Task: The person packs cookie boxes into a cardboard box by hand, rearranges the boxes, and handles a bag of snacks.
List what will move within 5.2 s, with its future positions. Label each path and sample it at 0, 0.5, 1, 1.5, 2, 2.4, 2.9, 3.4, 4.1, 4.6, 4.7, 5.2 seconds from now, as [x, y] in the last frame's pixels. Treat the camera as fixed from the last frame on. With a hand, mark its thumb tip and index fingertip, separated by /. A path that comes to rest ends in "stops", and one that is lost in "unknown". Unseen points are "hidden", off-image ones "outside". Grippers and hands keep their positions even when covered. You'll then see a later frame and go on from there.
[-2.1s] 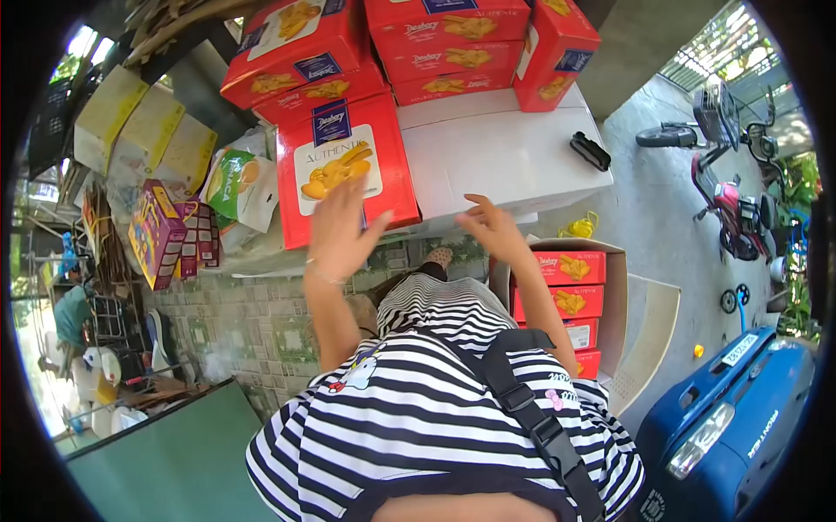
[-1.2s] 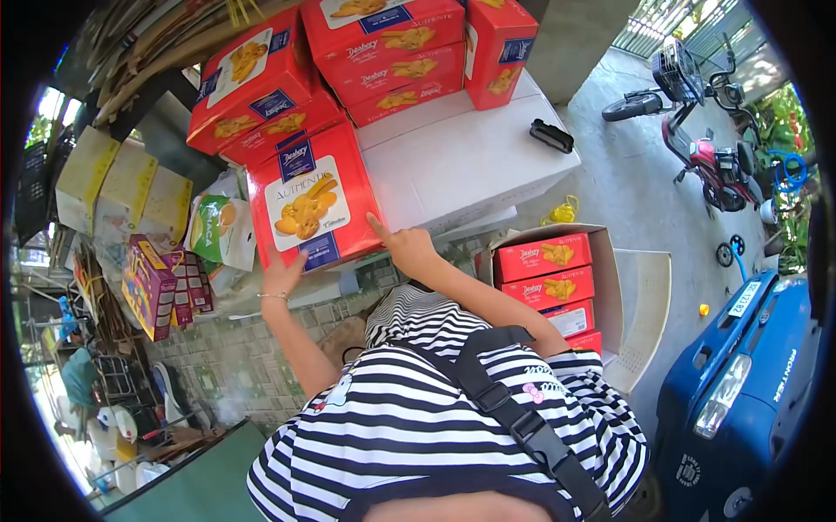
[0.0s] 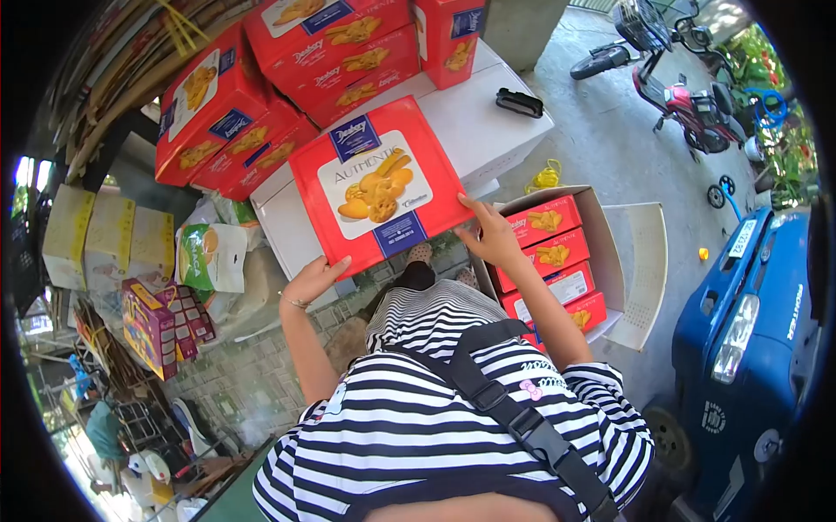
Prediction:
red Desbory cookie box: [376, 187] [450, 177] [489, 182] [550, 224] [588, 266] [629, 273] [601, 266] [603, 267] [590, 262] [633, 283] [645, 287] [663, 284]
left hand: [349, 255]/[345, 266] [394, 239]/[379, 241] [420, 212]/[391, 189] [484, 230]/[470, 198] [522, 258]/[540, 214] [589, 253]/[590, 215] [543, 272]/[568, 236] [539, 260]/[554, 209] [541, 236]/[528, 217] [588, 230]/[591, 204] [606, 232]/[611, 208] [640, 244]/[657, 209]
right hand: [461, 232]/[463, 197] [502, 257]/[521, 228] [498, 278]/[533, 255] [519, 294]/[541, 296] [548, 321]/[560, 334] [610, 329]/[619, 331] [592, 326]/[604, 350] [550, 326]/[563, 328] [547, 309]/[556, 308] [626, 333]/[623, 335] [640, 334]/[640, 339] [660, 322]/[659, 322]

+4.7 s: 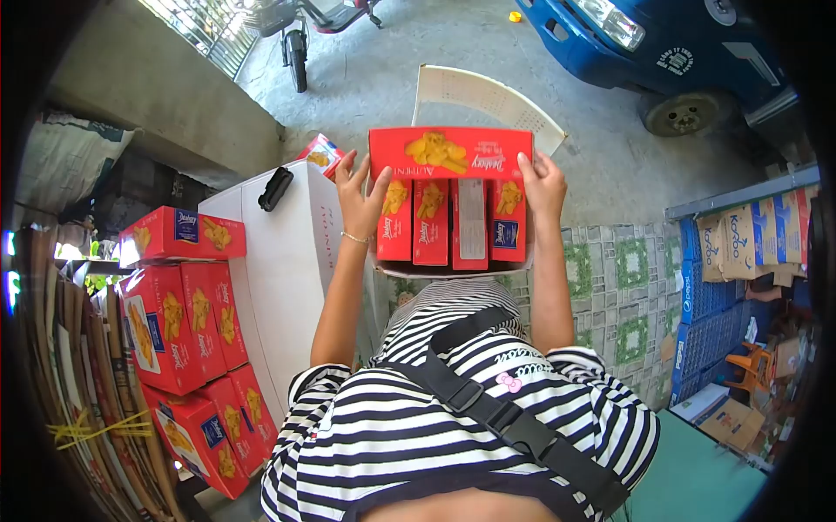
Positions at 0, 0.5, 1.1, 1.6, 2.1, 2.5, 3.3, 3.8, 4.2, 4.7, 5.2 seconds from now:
red Desbory cookie box: [451, 153] [463, 123] [475, 128] [434, 120] [448, 152] [456, 138] [472, 124] [468, 113] [447, 138] [440, 145] [434, 141]
left hand: [389, 173]/[370, 156] [418, 132]/[390, 98] [432, 98]/[414, 88] [378, 116]/[369, 108] [395, 137]/[382, 125] [400, 125]/[386, 117] [431, 95]/[410, 88] [432, 79]/[415, 79] [409, 130]/[394, 119] [402, 140]/[374, 133] [396, 141]/[380, 132]
right hand: [523, 156]/[534, 153] [526, 120]/[530, 117] [532, 158]/[545, 153] [493, 118]/[514, 105] [502, 172]/[521, 164] [503, 143]/[535, 130] [509, 111]/[528, 113] [506, 98]/[524, 103] [482, 122]/[502, 118] [459, 148]/[461, 129] [455, 149]/[456, 131]

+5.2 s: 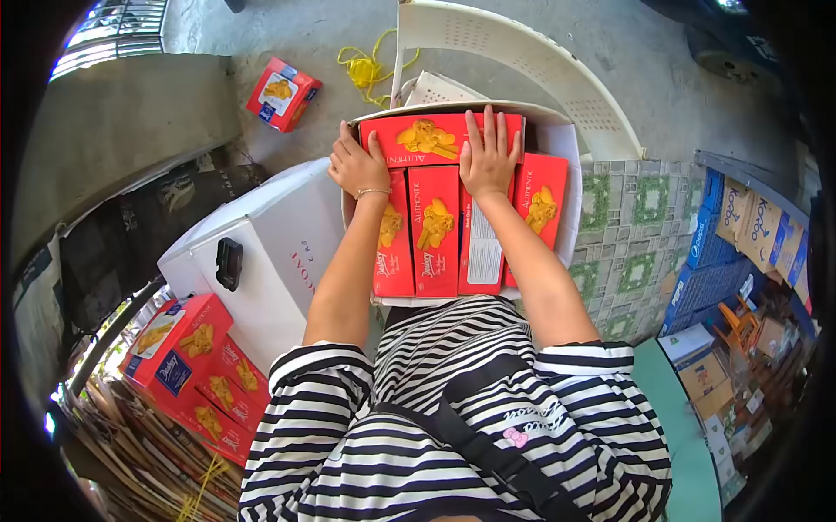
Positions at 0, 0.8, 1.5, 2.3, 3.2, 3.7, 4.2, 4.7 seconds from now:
red Desbory cookie box: [539, 211] [539, 211] [535, 207] [569, 300] [401, 363] [349, 438] [344, 438] [331, 434]
left hand: [372, 133]/[343, 124] [358, 139]/[343, 124] [424, 316]/[413, 300] [456, 303]/[447, 288] [387, 411]/[385, 369] [410, 458]/[404, 443] [386, 429]/[386, 424] [386, 409]/[389, 396]
right hand: [469, 145]/[471, 114] [463, 148]/[468, 118] [502, 269]/[561, 246] [549, 365]/[614, 351] [512, 429]/[508, 374] [386, 460]/[336, 427] [375, 437]/[339, 424] [376, 403]/[360, 388]

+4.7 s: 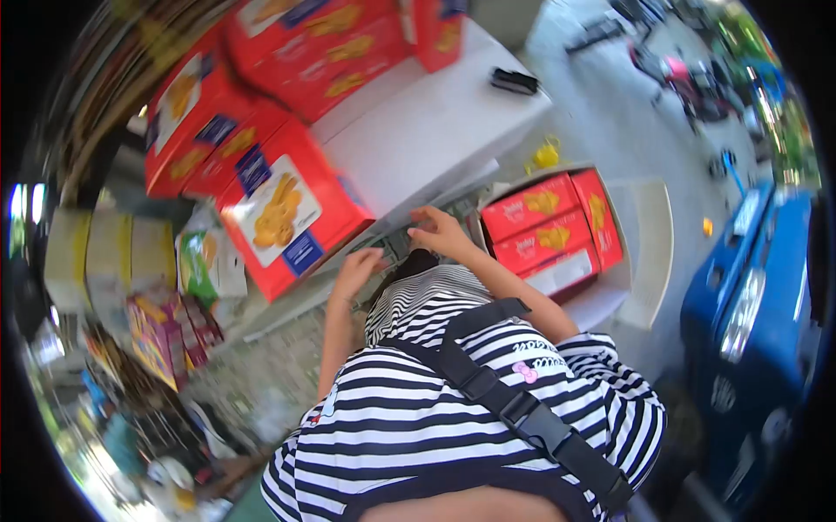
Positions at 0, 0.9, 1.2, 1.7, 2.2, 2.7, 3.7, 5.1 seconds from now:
red Desbory cookie box: [562, 274] [561, 275] [567, 276] [565, 291] [641, 319] [520, 205] [407, 158] [398, 140]
left hand: [379, 253]/[382, 252] [509, 280]/[512, 278] [511, 276]/[513, 274] [509, 268]/[522, 259] [530, 248]/[523, 257] [454, 213]/[497, 237] [423, 223]/[465, 223] [396, 231]/[424, 225]
right hand: [412, 233]/[414, 212] [519, 283]/[560, 301] [525, 273]/[568, 296] [541, 303]/[583, 312] [613, 389]/[668, 370] [590, 270]/[573, 178] [353, 146]/[326, 134] [482, 152]/[488, 135]

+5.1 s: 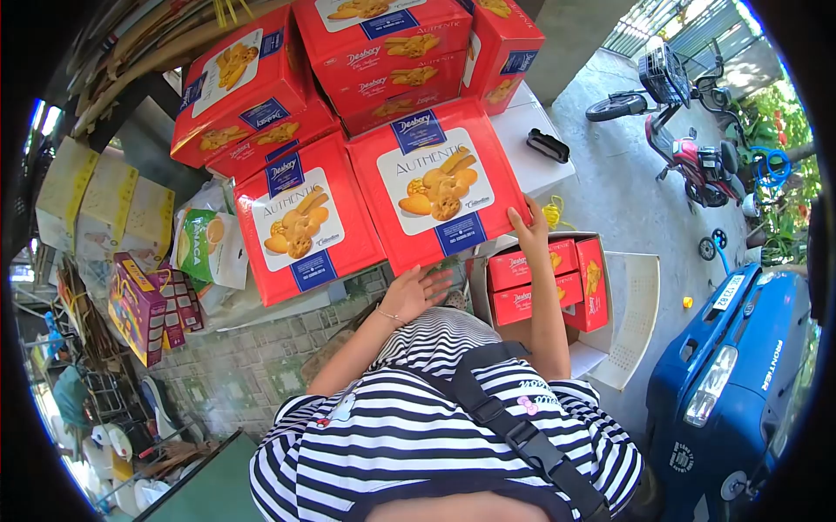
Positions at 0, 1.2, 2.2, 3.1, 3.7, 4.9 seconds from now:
red Desbory cookie box: [438, 180] [425, 159] [429, 160] [430, 157] [438, 161] [438, 161]
left hand: [417, 265]/[442, 265] [411, 238]/[429, 236] [410, 232]/[426, 235] [405, 224]/[424, 228] [503, 276]/[513, 284] [500, 325]/[494, 323]
right hand: [511, 209]/[518, 195] [499, 173]/[508, 163] [504, 178]/[512, 167] [500, 174]/[514, 159] [517, 304]/[551, 321] [520, 302]/[536, 334]

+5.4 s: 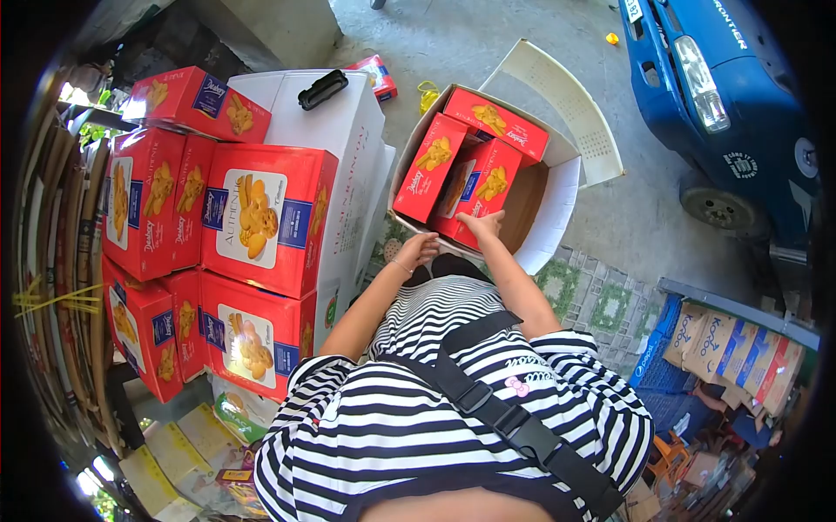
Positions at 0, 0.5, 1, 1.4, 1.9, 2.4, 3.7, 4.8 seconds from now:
red Desbory cookie box: [481, 191] [504, 203] [477, 154] [276, 214] [244, 379] [233, 405] [211, 380] [210, 339]
left hand: [429, 233]/[437, 235] [429, 231]/[438, 235] [431, 217]/[441, 204] [322, 276]/[322, 232] [268, 420]/[265, 397] [250, 402]/[246, 393] [214, 398]/[221, 382] [360, 266]/[350, 222]
right hand: [459, 215]/[503, 212] [523, 229]/[532, 223] [565, 245]/[566, 195] [489, 223]/[473, 160] [370, 351]/[356, 340] [329, 316]/[320, 300] [294, 341]/[247, 307] [407, 168]/[452, 138]

